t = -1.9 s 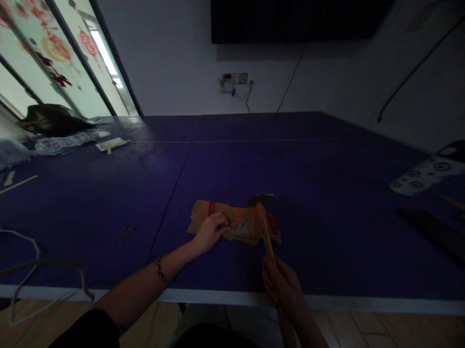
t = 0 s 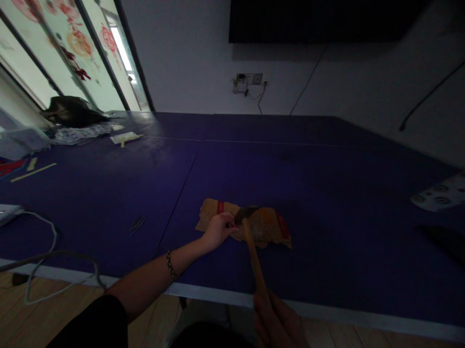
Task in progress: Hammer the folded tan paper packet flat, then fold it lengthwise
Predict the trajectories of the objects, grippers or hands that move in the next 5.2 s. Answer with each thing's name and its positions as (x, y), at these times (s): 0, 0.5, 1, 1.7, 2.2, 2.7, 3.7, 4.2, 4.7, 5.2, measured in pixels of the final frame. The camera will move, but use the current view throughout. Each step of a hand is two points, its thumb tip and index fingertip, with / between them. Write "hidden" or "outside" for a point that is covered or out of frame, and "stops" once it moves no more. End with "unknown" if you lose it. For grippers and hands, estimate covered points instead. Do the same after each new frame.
small metal nail: hidden hidden hidden hidden hidden (190, 234) (225, 214) (231, 217) (223, 222) (232, 222)
left hand: (239, 231)/(234, 233) (240, 237)/(240, 227) (206, 220)/(211, 217) (151, 236)/(150, 229) (146, 239)/(153, 235) (185, 234)/(184, 230) (231, 221)/(231, 210) (231, 226)/(233, 211) (229, 216)/(227, 212) (233, 223)/(234, 216)

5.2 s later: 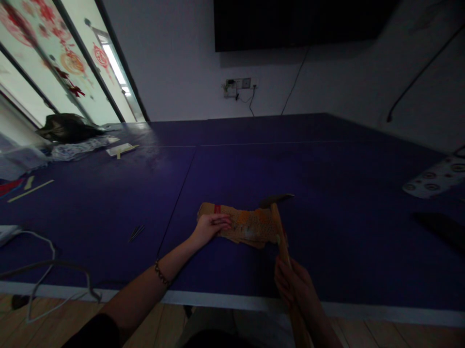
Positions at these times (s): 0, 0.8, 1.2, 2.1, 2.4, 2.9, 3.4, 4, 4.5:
left hand: (231, 226)/(231, 219) (233, 232)/(234, 230) (234, 232)/(234, 232) (234, 233)/(234, 230) (234, 230)/(235, 230) (235, 233)/(234, 230) (233, 227)/(235, 228) (232, 229)/(231, 229) (232, 231)/(231, 230)

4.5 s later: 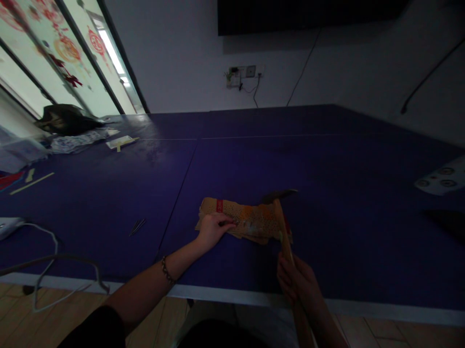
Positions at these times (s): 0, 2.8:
wooden-handled hammer: (286, 245) (254, 254)
right hand: (279, 256)/(281, 267) (255, 296)/(256, 306)

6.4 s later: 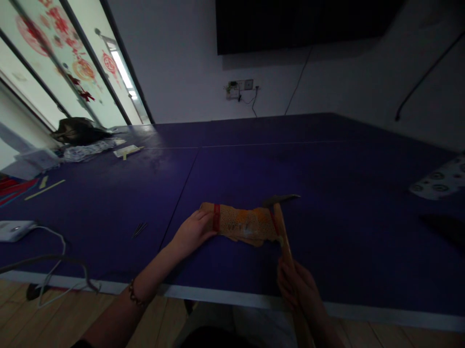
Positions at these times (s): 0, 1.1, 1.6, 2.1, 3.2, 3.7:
small metal nail: hidden hidden hidden (162, 229) (229, 228) (229, 228)
left hand: (214, 234)/(216, 217) (146, 248)/(149, 237) (138, 246)/(145, 245) (161, 231)/(162, 234) (229, 229)/(227, 228) (229, 229)/(229, 230)

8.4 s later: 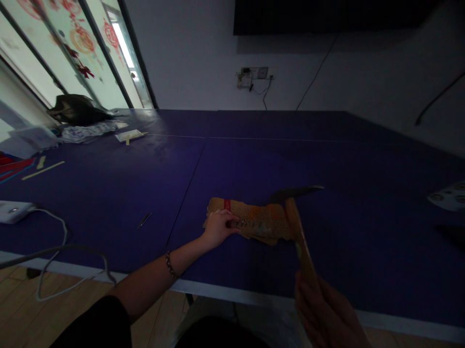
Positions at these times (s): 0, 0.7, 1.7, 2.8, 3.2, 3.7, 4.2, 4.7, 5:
small metal nail: hidden hidden hidden hidden hidden hidden hidden (208, 215) (233, 215)
left hand: (241, 232)/(240, 222) (238, 217)/(239, 223) (232, 212)/(235, 220) (158, 233)/(154, 225) (160, 234)/(157, 228) (149, 241)/(158, 233) (149, 236)/(152, 239) (210, 216)/(210, 214) (232, 214)/(232, 214)

